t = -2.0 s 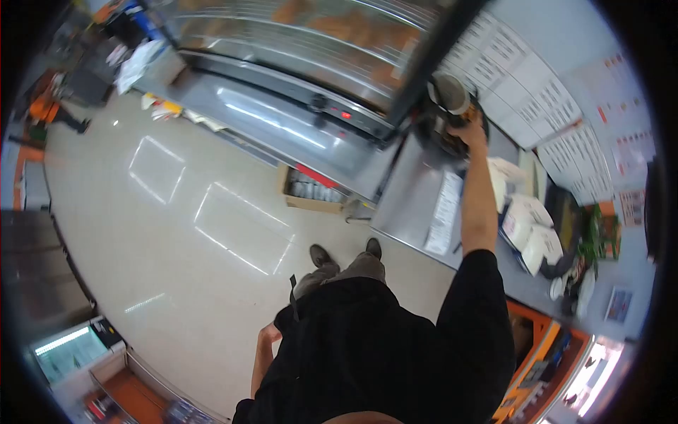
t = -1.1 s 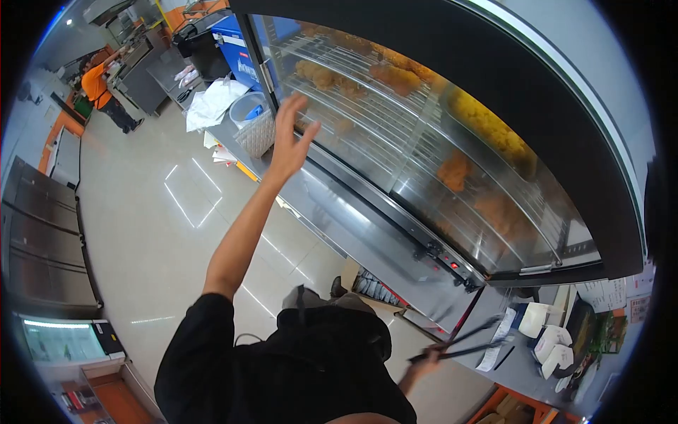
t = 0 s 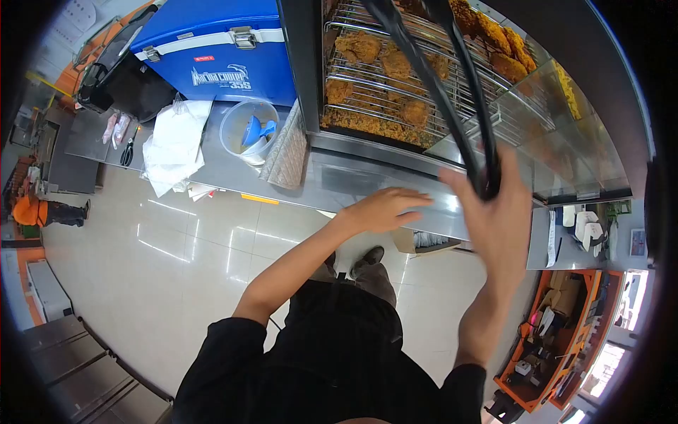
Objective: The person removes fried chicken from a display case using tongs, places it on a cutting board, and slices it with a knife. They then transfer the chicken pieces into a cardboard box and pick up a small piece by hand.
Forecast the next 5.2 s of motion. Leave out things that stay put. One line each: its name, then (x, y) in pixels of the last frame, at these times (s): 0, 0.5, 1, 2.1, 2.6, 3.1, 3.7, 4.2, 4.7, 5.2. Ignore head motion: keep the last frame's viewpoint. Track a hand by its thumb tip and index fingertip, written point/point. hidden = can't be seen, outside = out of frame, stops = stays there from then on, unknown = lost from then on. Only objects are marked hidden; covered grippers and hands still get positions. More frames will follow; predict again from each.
black tongs: (450, 85) (392, 33) (368, 5) (458, 37) (483, 78) (490, 52) (514, 152) (552, 305) (605, 221) (595, 203)
tapered fried chicken piece: hidden hidden hidden (414, 1) (397, 15) outside (456, 61) (572, 257) (610, 206) (593, 199)
left hand: (419, 219)/(433, 201) (324, 279)/(329, 268) (344, 265)/(351, 252) (334, 272)/(338, 260) (328, 271)/(331, 259) (328, 273)/(332, 260) (319, 271)/(322, 257) (307, 278)/(307, 275) (411, 267)/(405, 263) (442, 277)/(435, 273)
right hand: (438, 175)/(482, 158) (395, 68)/(436, 53) (359, 46)/(386, 33) (455, 42)/(447, 55) (520, 113)/(498, 122) (505, 51)/(475, 68) (540, 220)/(511, 216) (547, 333)/(534, 326) (602, 223)/(598, 228) (594, 204)/(595, 209)

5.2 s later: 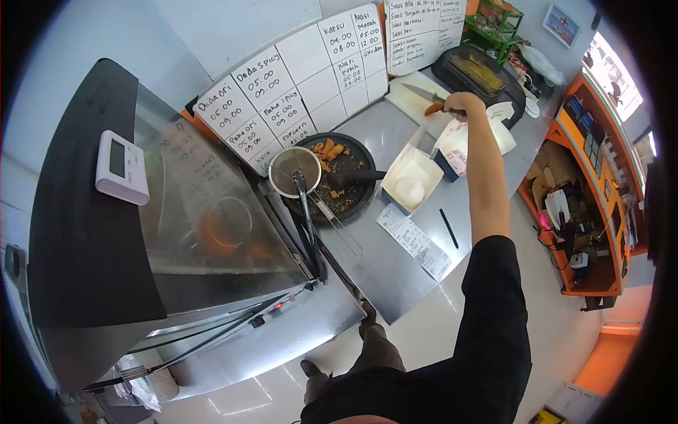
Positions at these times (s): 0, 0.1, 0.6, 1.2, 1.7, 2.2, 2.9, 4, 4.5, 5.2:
black tongs: (445, 104) (447, 97) (445, 269) (118, 414) (94, 387) (95, 385) (92, 388) outside (551, 257) (491, 81)
sliding glass door: (176, 297) (176, 297) (176, 297) (176, 297) (176, 297) (176, 297) (176, 297) (164, 316) (132, 323) hidden
squarish fried chicken piece: hidden hidden hidden hidden hidden hidden (84, 353) (237, 384) (528, 188) (455, 69)
left hand: (303, 387)/(302, 384) (303, 391)/(302, 388) (300, 406)/(300, 402) outside outside outside outside (164, 366)/(144, 360) (141, 371)/(133, 374) (275, 361)/(263, 366)
right hand: (445, 108)/(453, 111) (447, 102)/(456, 107) (438, 288)/(432, 270) outside/(144, 421) (108, 395)/(99, 382) (106, 392)/(100, 381) (105, 394)/(100, 387) outside (555, 304)/(577, 280) (516, 98)/(512, 80)

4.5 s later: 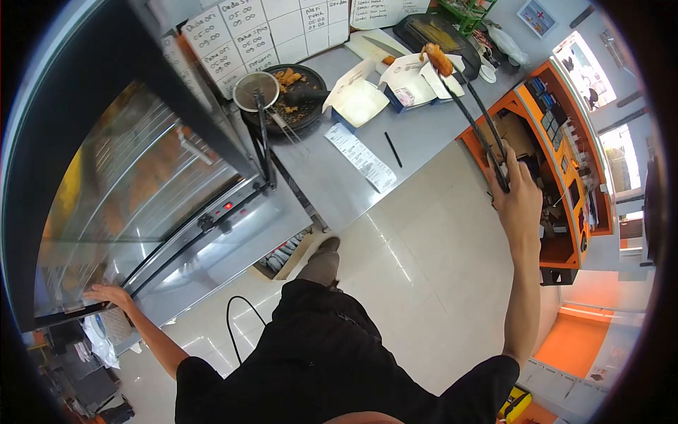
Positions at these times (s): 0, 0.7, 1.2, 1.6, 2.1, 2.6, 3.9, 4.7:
black tongs: (475, 122) (439, 32) (412, 43) (434, 35) (442, 88) (446, 103) (430, 51) (425, 33)
tapered fried chicken piece: (389, 60) (389, 60) (389, 60) (389, 60) (389, 60) (389, 60) (402, 56) (403, 55)
squarish fried chicken piece: (438, 59) (406, 20) (382, 48) stops
cardboard box with plain rice ball: (358, 102) (358, 102) (358, 102) (362, 111) (371, 119) (378, 131) (384, 121) (384, 121)
cardboard box with red-printed wrapped rice: (409, 83) (409, 83) (409, 83) (409, 83) (411, 95) (417, 115) (422, 105) (419, 115)
small cardboard box: (445, 81) (445, 81) (445, 81) (445, 81) (445, 76) (451, 95) (451, 108) (451, 108)
left hand: (92, 286)/(86, 295) (220, 258)/(209, 267) (413, 99)/(396, 84) (419, 117)/(406, 101) (422, 121)/(411, 109) (424, 133)/(413, 122) (442, 88)/(442, 83) (430, 27)/(420, 32)
right hand: (492, 171)/(507, 145) (460, 46)/(458, 32) (433, 47)/(424, 35) (447, 39)/(439, 21) (451, 103)/(440, 87) (461, 111)/(449, 100) (453, 53)/(445, 44) (456, 45)/(436, 32)

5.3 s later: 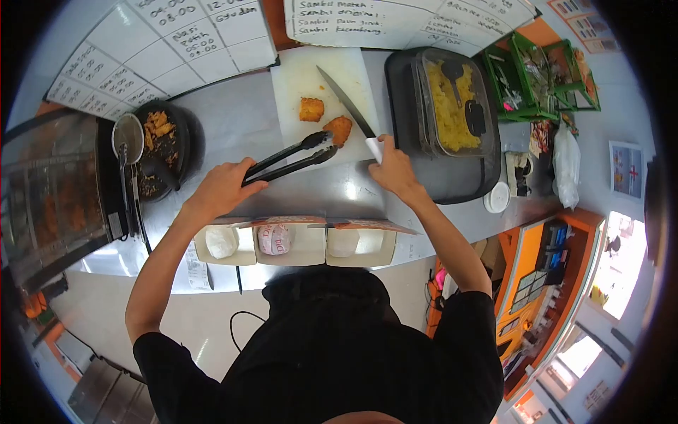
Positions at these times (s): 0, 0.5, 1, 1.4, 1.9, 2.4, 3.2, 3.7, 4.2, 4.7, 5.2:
black tongs: (288, 159) (301, 147) (302, 147) (302, 145) (303, 148) (301, 149) (288, 141) (278, 145) (293, 151) (300, 160) (296, 147)
tapered fried chicken piece: (338, 130) (346, 129) (342, 126) (340, 123) (341, 124) (338, 123) (335, 123) (335, 123) (336, 121) (336, 114) (336, 114)
white-handled knife: (356, 114) (364, 125) (345, 120) (338, 116) (359, 141) (367, 136) (359, 137) (339, 117) (368, 147) (356, 139) (347, 137)
left hand: (265, 185)/(252, 165) (274, 172)/(264, 162) (280, 171)/(268, 164) (279, 169)/(268, 161) (282, 174)/(271, 167) (282, 174)/(271, 168) (266, 164)/(258, 157) (260, 168)/(253, 164) (276, 174)/(269, 176) (282, 183)/(274, 188) (280, 173)/(272, 179)
right hand: (374, 163)/(382, 148) (386, 154)/(389, 182) (371, 147)/(380, 177) (361, 142)/(368, 168) (383, 165)/(388, 193) (392, 158)/(396, 187) (383, 165)/(390, 194) (363, 138)/(382, 165) (398, 173)/(411, 199) (381, 166)/(387, 196) (372, 165)/(381, 191)

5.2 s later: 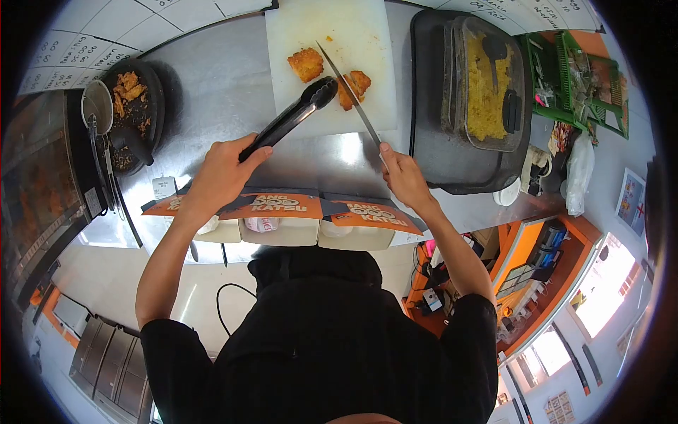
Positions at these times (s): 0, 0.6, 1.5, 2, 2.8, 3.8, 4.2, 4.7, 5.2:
black tongs: (290, 117) (291, 111) (291, 128) (287, 127) (293, 125) (294, 91) (250, 68) (249, 83) (241, 116)
tapered fried chicken piece: (353, 89) (353, 89) (353, 89) (353, 89) (353, 89) (353, 89) (348, 76) stops
squarish fried chicken piece: (305, 65) (305, 65) (305, 65) (305, 65) (305, 65) (305, 65) (305, 65) (296, 64) (294, 95)
white-handled knife: (357, 106) (347, 92) (343, 84) (348, 89) (357, 95) (376, 147) (368, 133) (352, 88) (351, 100)
left hand: (268, 152)/(258, 156) (269, 143)/(257, 138) (269, 160)/(260, 154) (267, 159)/(257, 159) (272, 158)/(261, 159) (275, 120)/(261, 124) (238, 104)/(233, 117) (235, 117)/(235, 131) (226, 158)/(224, 162)
right hand: (385, 144)/(390, 174) (373, 133)/(374, 159) (365, 122)/(365, 150) (370, 129)/(371, 164) (381, 122)/(392, 166) (411, 181)/(421, 205) (402, 169)/(412, 202) (380, 113)/(394, 152) (385, 139)/(399, 170)

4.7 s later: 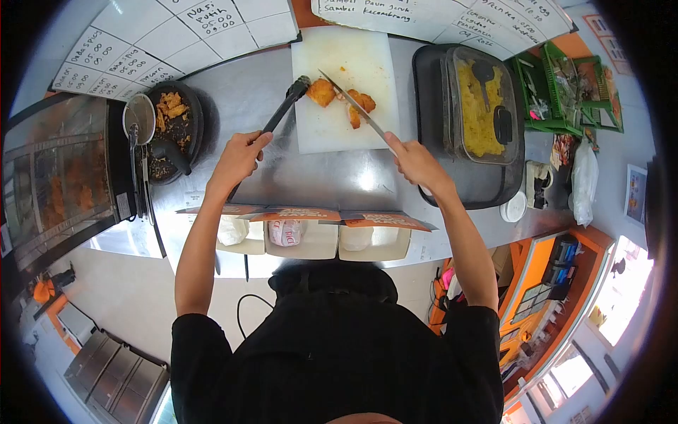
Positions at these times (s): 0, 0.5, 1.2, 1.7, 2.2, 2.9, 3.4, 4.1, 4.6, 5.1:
black tongs: (282, 109) (275, 135) (284, 159) (275, 157) (287, 156) (289, 150) (290, 149) (274, 136) (276, 134) (286, 128)
squarish fried chicken piece: (321, 92) (320, 116) (320, 116) (320, 116) (321, 121) (321, 119) (325, 121) (321, 125) stops
white-handled knife: (364, 116) (364, 125) (348, 114) (347, 125) (332, 126) (329, 124) (336, 127) (332, 139) stops
left hand: (270, 135)/(268, 149) (261, 168)/(258, 173) (267, 185)/(263, 190) (257, 188)/(252, 184) (270, 183)/(259, 174) (270, 179)/(261, 170) (273, 178)/(263, 169) (254, 167)/(247, 153) (254, 167)/(246, 153) (263, 160)/(256, 149)
right hand: (388, 134)/(401, 169) (393, 155)/(407, 184) (376, 135)/(397, 161) (376, 157)/(386, 186) (360, 151)/(374, 180) (350, 141)/(365, 170) (361, 154)/(372, 182) (351, 160)/(363, 187) (353, 159)/(367, 187) (350, 157)/(365, 182)

